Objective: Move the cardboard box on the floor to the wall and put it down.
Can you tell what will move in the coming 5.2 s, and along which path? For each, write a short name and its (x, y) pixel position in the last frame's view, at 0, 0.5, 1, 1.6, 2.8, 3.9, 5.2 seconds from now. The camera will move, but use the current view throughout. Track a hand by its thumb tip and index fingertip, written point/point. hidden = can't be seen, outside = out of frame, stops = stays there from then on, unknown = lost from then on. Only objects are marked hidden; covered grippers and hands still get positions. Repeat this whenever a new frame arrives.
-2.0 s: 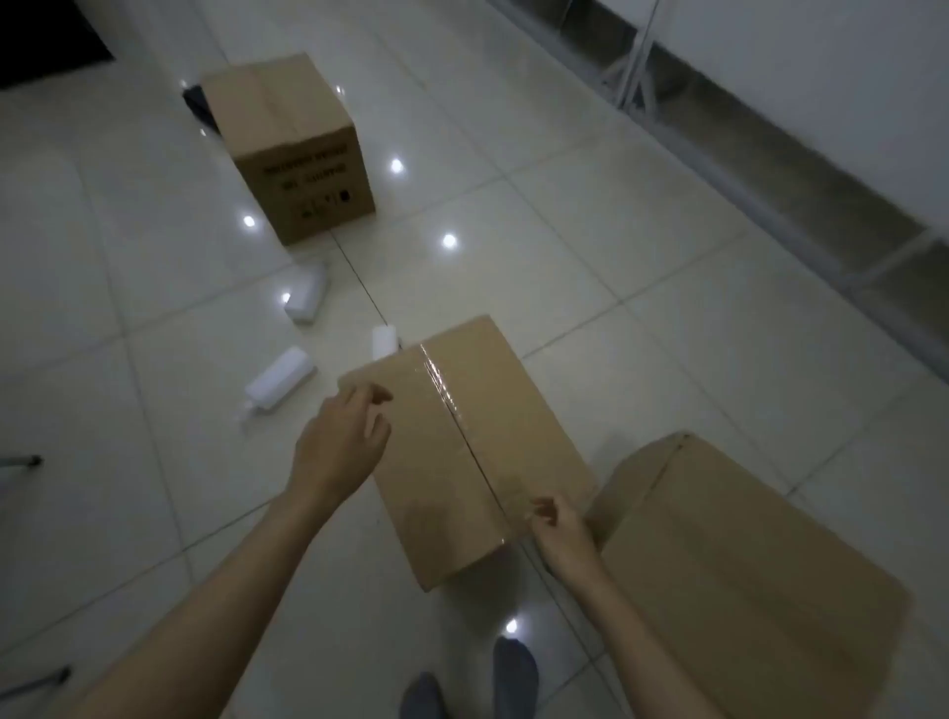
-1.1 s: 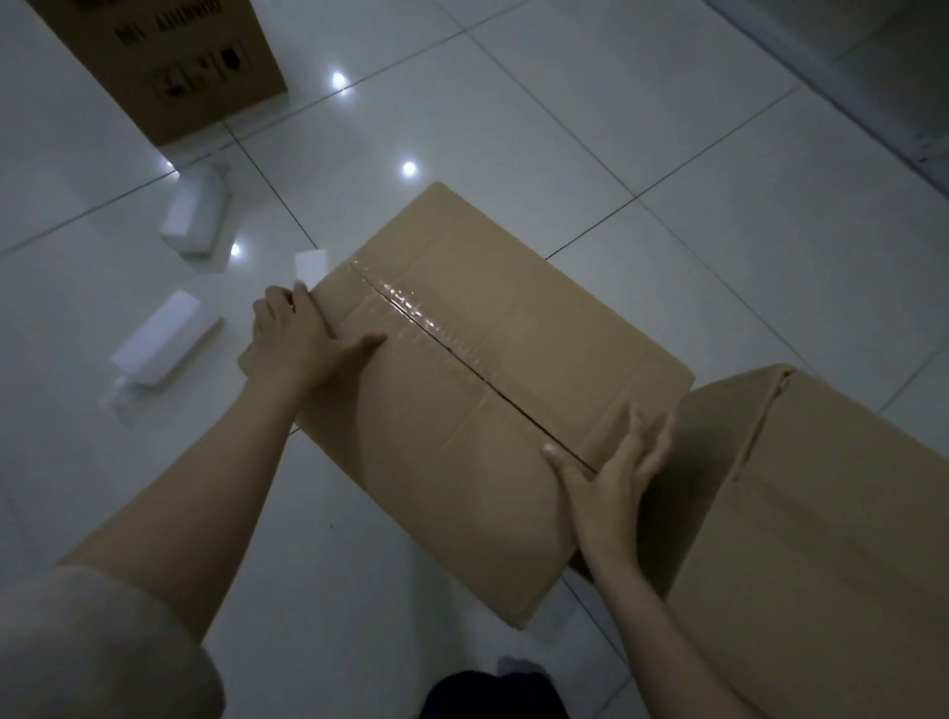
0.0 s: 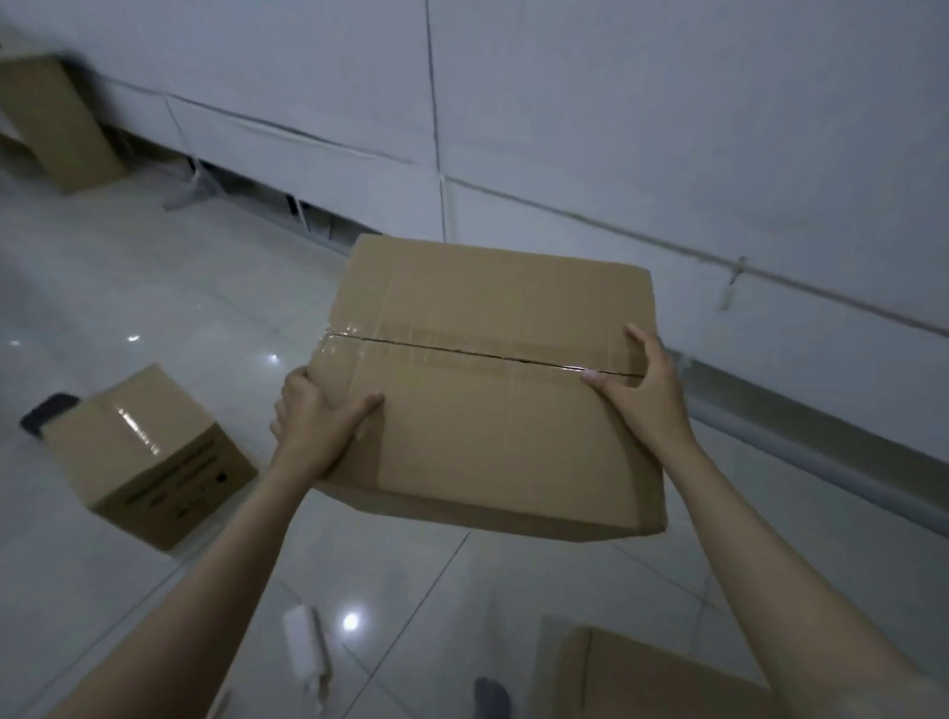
cardboard box with dark seam: (489, 383) (558, 240) (559, 280) (564, 336) (568, 348) stops
plain taped cardboard box: (660, 679) (660, 679) (660, 679) (660, 679) (660, 679) (660, 679) (700, 531)
left hand: (377, 388)/(303, 367) (486, 232)/(436, 217) (512, 273)/(486, 259) (525, 331)/(507, 319) (665, 420)/(675, 419) (621, 652)/(619, 613) (668, 501)/(659, 461)
right hand: (586, 368)/(631, 322) (631, 241)/(668, 218) (600, 286)/(625, 276) (595, 345)/(613, 336) (690, 481)/(701, 474) outside (728, 624)/(771, 647)

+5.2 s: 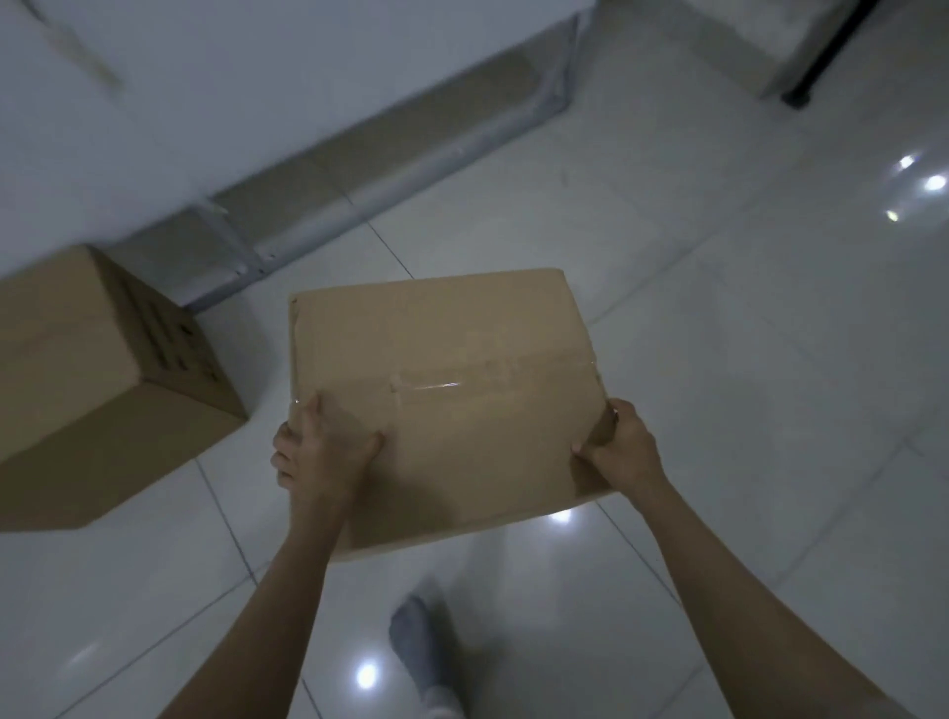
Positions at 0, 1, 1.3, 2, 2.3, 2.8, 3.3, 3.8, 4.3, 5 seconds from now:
plain taped cardboard box: (449, 403) (227, 231) (222, 245) (210, 261) stops
left hand: (386, 426)/(313, 393) (180, 293)/(140, 274) (203, 286)/(201, 274) outside unknown
right hand: (571, 445)/(605, 404) (343, 231)/(340, 191) (307, 247)/(307, 225) outside outside unknown

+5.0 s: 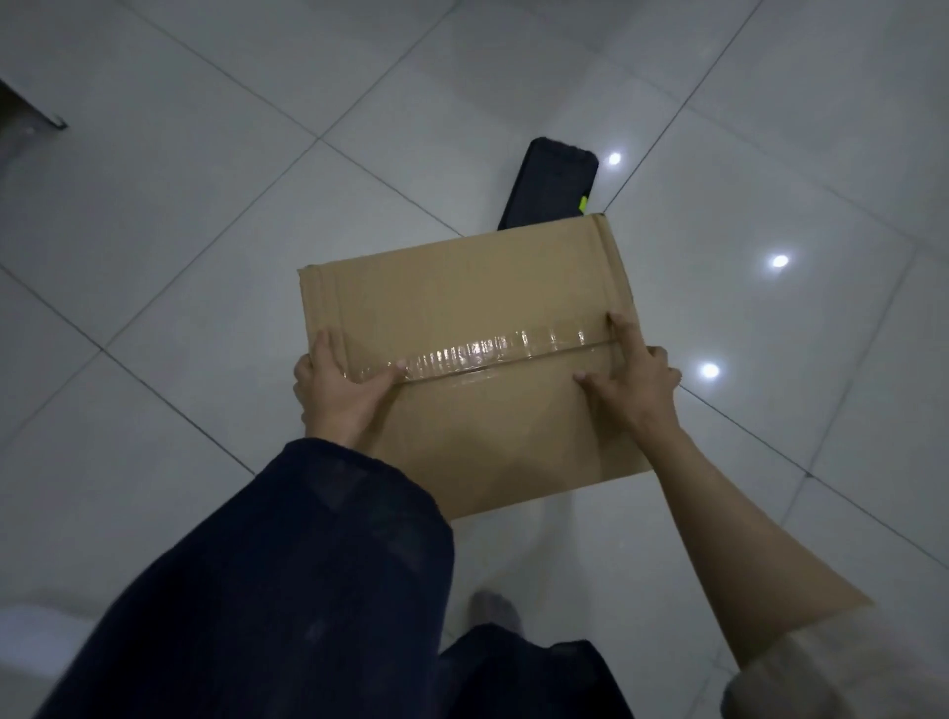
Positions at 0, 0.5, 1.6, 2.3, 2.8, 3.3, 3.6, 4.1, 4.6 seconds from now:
cardboard box with shiny tape: (477, 363) (733, 50) hidden hidden hidden hidden hidden hidden hidden
left hand: (402, 357)/(322, 327) (416, 41)/outside unknown
right hand: (580, 365)/(621, 309) outside unknown

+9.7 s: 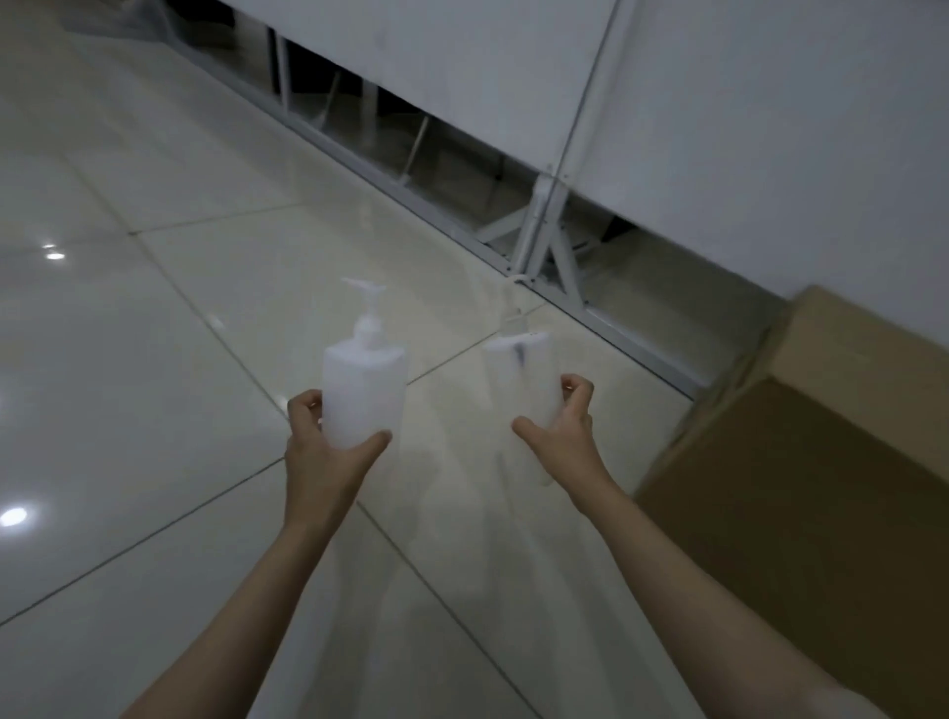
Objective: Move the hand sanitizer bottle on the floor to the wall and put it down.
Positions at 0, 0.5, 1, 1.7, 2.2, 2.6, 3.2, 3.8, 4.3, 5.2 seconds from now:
white pump sanitizer bottle: (365, 400) (492, 360) (544, 360) (573, 401) stops
translucent pump sanitizer bottle: (525, 397) (628, 398) (676, 395) (662, 392) stops
pump sanitizer bottle with orange liquid: hidden hidden hidden hidden hidden hidden hidden hidden (281, 419) (624, 424)
left hand: (394, 433)/(334, 397) (515, 394)/(469, 346) (568, 387)/(531, 350) (530, 441)/(503, 401) outside unknown
right hand: (523, 420)/(563, 388) (597, 424)/(631, 393) (636, 406)/(685, 408) (579, 450)/(585, 441) (220, 477)/(205, 468) outside unknown

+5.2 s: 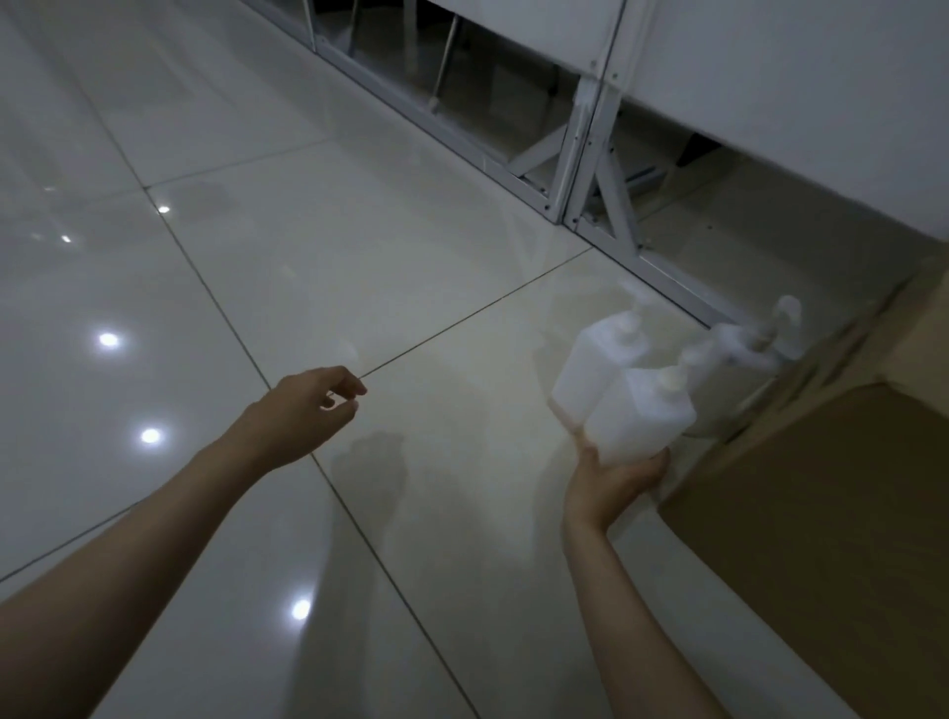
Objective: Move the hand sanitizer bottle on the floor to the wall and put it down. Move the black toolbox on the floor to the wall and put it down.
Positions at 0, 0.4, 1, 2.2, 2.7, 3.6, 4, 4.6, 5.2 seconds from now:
left hand: (352, 400)/(362, 393) (166, 378)/(182, 371) outside unknown
right hand: (576, 448)/(647, 452) (337, 404)/(332, 376) outside outside outside outside outside unknown

